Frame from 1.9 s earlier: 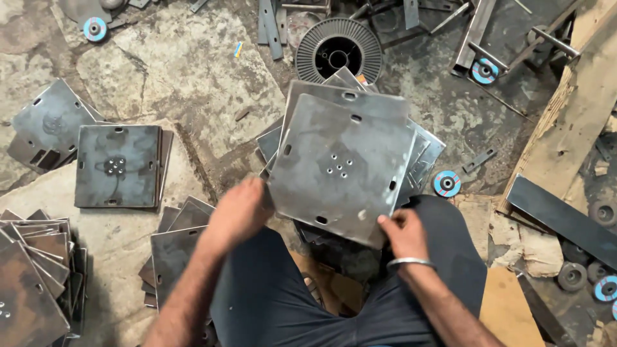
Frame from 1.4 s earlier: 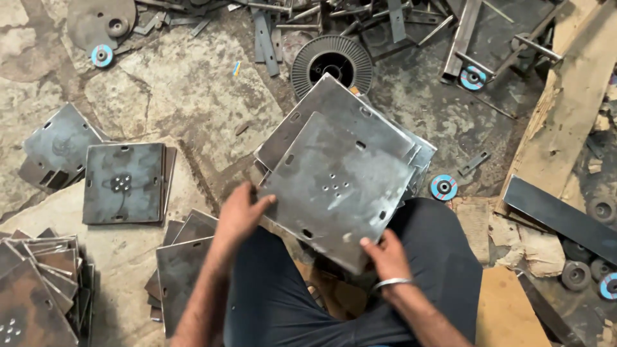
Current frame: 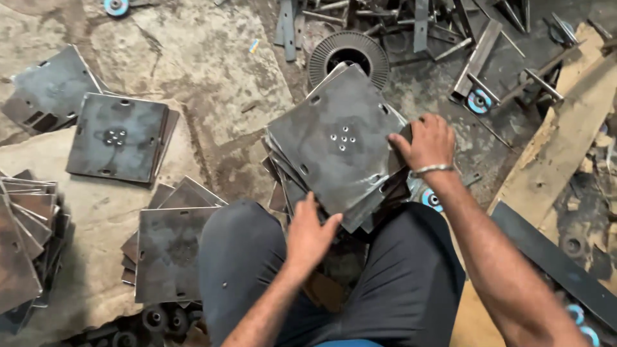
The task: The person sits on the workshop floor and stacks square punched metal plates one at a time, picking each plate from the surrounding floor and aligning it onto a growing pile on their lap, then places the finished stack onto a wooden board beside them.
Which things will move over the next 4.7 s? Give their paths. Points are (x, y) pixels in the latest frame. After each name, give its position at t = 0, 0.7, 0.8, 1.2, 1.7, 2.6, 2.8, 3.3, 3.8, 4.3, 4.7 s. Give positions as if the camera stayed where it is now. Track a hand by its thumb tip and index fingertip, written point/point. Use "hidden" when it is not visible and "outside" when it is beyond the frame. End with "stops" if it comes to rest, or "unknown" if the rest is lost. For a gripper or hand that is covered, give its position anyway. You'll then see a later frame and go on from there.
square steel plate with five bright centre holes: (342, 140) (353, 135) (352, 135) (350, 130) (355, 128) (354, 124) (353, 124) (351, 126) (350, 126) (354, 125) (359, 128)
brownish square slotted steel plate: (337, 145) (362, 123) (362, 121) hidden hidden hidden hidden hidden hidden hidden hidden
left hand: (339, 215)/(309, 192) (304, 192)/(286, 184) (304, 193)/(286, 183) (305, 190)/(287, 182) (296, 182)/(280, 170) (294, 180)/(278, 168) (293, 180)/(278, 168) (291, 180)/(277, 169) (291, 182)/(276, 176) (302, 152)/(281, 153) (310, 118)/(297, 122)
right hand: (390, 139)/(412, 126) (389, 204)/(410, 168) (392, 204)/(410, 169) (395, 195)/(410, 181) (388, 202)/(410, 173) (384, 192)/(408, 180) (384, 192)/(407, 180) (383, 193)/(405, 184) (387, 196)/(404, 181) (413, 160)/(423, 156) (415, 139)/(418, 138)

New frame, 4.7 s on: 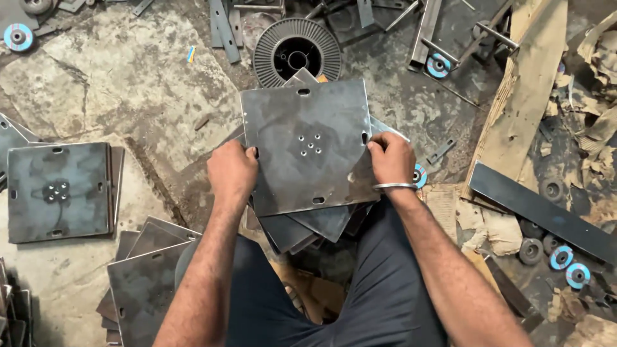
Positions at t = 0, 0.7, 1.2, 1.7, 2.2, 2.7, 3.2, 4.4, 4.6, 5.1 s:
square steel plate with five bright centre holes: (309, 146) (309, 144) (310, 152) (308, 171) (308, 163) (299, 155) (297, 152) (307, 152) (301, 145) (299, 158)
left hand: (255, 149)/(242, 157) (252, 148)/(240, 153) (247, 145)/(237, 147) (249, 140)/(237, 133) (244, 132)/(233, 123) (236, 125)/(226, 120) (236, 127)/(228, 120) (241, 124)/(228, 113) (240, 143)/(224, 131) (263, 244)/(245, 231)
right hand: (370, 142)/(374, 140) (370, 140)/(374, 136) (370, 128)/(374, 122) (334, 113)/(338, 103) (349, 107)/(351, 112) (344, 106)/(352, 99) (341, 105)/(348, 99) (362, 110)/(370, 91) (370, 188)/(380, 162) (366, 214)/(378, 186)

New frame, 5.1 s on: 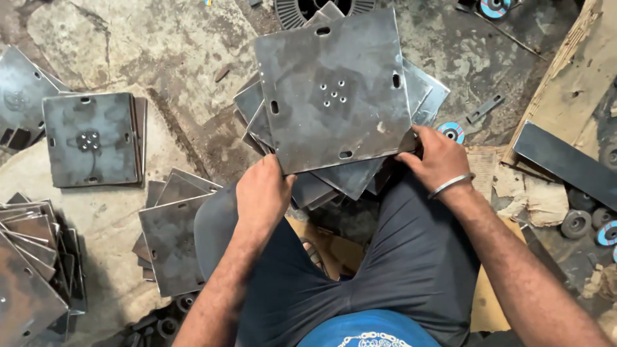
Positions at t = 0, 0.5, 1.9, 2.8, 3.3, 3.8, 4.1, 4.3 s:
square steel plate with five bright centre holes: (334, 93) (335, 91) (333, 88) (337, 95) (335, 97) (338, 96) (344, 118) (346, 125)
left hand: (295, 177)/(278, 164) (295, 178)/(277, 169) (290, 177)/(273, 169) (283, 68)/(260, 70) (284, 76)/(264, 74) (287, 73)/(267, 76) (290, 89)/(268, 89) (294, 107)/(267, 98)
right hand: (399, 157)/(415, 127) (403, 152)/(417, 128) (407, 147)/(421, 128) (396, 101)/(428, 80) (380, 105)/(406, 84) (381, 101)/(407, 80) (390, 124)/(422, 105) (391, 133)/(425, 118)

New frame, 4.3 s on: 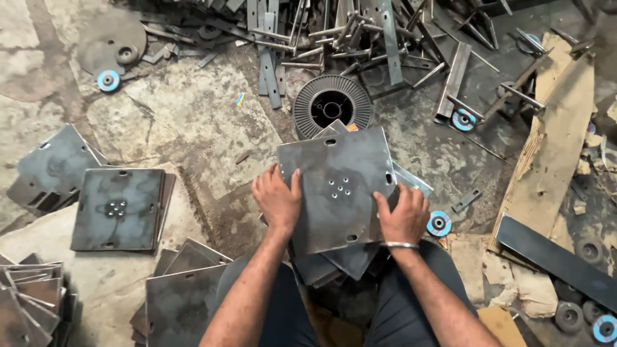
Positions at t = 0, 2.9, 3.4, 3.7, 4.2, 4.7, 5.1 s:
square steel plate with five bright centre holes: (339, 188) hidden (525, 268) (562, 222) (354, 200) (342, 197) (345, 215)
brownish square slotted steel plate: hidden (226, 182) (248, 191) (238, 187) stops
left hand: (298, 172)/(277, 165) (217, 195)/(220, 199) (239, 172)/(236, 178) (309, 236)/(318, 240) (333, 272)/(335, 273) (358, 271)/(354, 266) (360, 288)/(319, 272)

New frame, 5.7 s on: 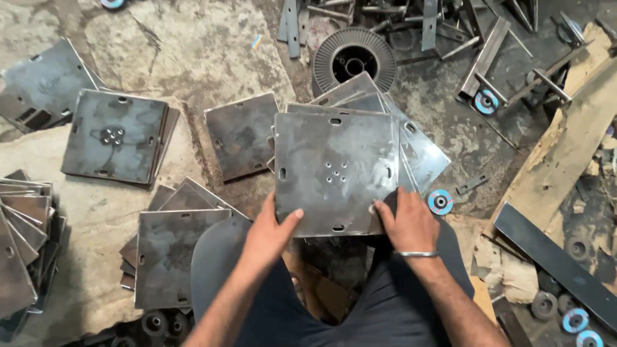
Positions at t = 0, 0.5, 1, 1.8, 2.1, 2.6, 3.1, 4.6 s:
square steel plate with five bright centre holes: (336, 173) (338, 168) (346, 165) (349, 164) (347, 164) (351, 164) (352, 162) (344, 127)
left hand: (298, 213)/(272, 188) (281, 229)/(271, 196) (283, 218)/(275, 192) (282, 216)/(265, 200) (279, 218)/(264, 201) (282, 214)/(264, 200) (284, 214)/(267, 198) (300, 106)/(284, 101)
right hand: (377, 202)/(401, 190) (375, 241)/(403, 202) (376, 242)/(400, 211) (381, 241)/(401, 218) (380, 241)/(399, 228) (381, 243)/(400, 238) (383, 242)/(402, 240) (393, 153)/(405, 149)

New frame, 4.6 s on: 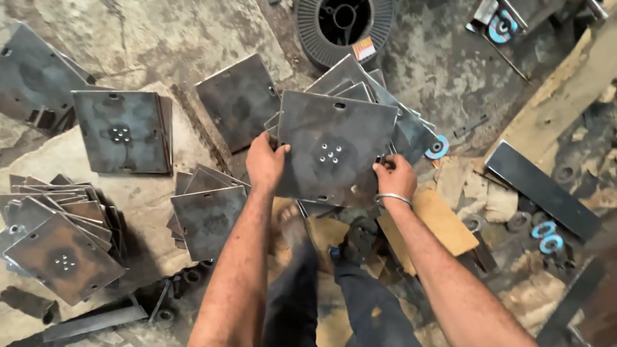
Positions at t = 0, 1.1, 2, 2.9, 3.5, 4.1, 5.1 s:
square steel plate with five bright centre holes: (331, 152) (340, 136) (338, 135) (338, 137) (325, 170) (344, 146) (339, 151)
left hand: (288, 147)/(274, 143) (289, 183)/(281, 162) (287, 192)/(276, 183) (340, 203)/(339, 202) (303, 218)/(298, 219) (294, 146)/(284, 137) (279, 204)/(274, 176)
right hand: (377, 164)/(387, 159) (374, 194)/(392, 168) (373, 154)/(395, 127) (343, 125)/(349, 104) (342, 150)/(365, 128) (367, 159)/(392, 162) (374, 212)/(392, 179)

